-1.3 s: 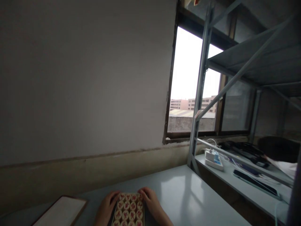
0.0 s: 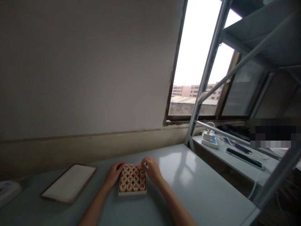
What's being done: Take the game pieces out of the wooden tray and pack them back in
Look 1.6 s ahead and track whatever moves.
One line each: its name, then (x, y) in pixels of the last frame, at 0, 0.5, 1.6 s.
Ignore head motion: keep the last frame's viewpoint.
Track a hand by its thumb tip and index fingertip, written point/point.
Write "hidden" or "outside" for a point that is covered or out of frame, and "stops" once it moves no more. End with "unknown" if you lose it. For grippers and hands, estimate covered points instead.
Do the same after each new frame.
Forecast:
round wooden Chinese chess piece: (142, 167) (157, 162) hidden
right hand: (143, 164)/(143, 165) (156, 157)/(156, 156) (143, 174)/(144, 169)

